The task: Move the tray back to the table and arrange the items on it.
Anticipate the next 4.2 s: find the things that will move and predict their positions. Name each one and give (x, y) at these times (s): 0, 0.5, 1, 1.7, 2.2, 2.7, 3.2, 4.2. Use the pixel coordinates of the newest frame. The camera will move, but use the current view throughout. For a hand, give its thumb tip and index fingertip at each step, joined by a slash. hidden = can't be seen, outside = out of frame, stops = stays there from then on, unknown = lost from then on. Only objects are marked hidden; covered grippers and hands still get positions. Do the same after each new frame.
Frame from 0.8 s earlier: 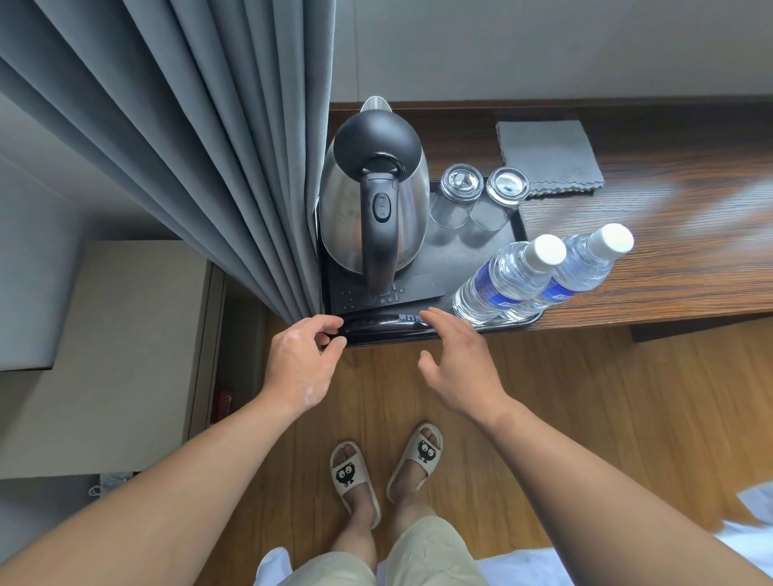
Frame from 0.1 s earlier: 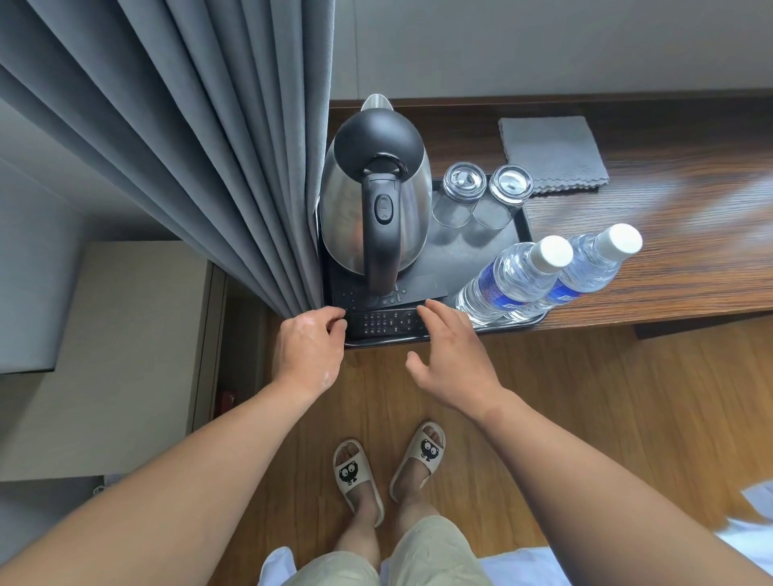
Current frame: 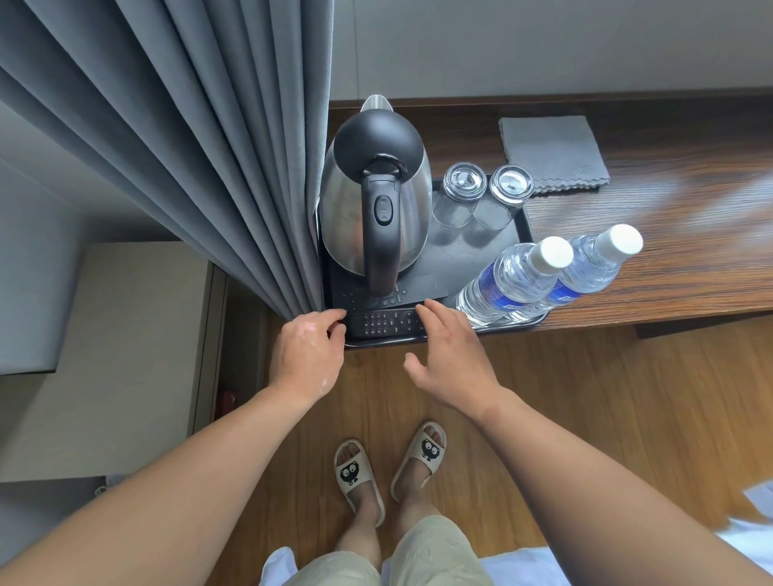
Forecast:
black rectangular tray: (435, 263) (435, 263) (435, 263) (435, 263) (435, 263) (435, 263) (435, 263) (429, 196)
left hand: (339, 320)/(339, 308) (334, 330)/(337, 314) (337, 337)/(338, 318) (359, 310)/(326, 260) (377, 350)/(310, 298) (384, 353)/(321, 299) (373, 351)/(319, 309) (371, 273)/(321, 229)
right hand: (408, 351)/(422, 304) (414, 359)/(432, 307) (414, 364)/(431, 309) (425, 333)/(463, 246) (720, 235)/(749, 172) (531, 343)/(535, 281) (521, 342)/(538, 305) (510, 265)/(531, 233)

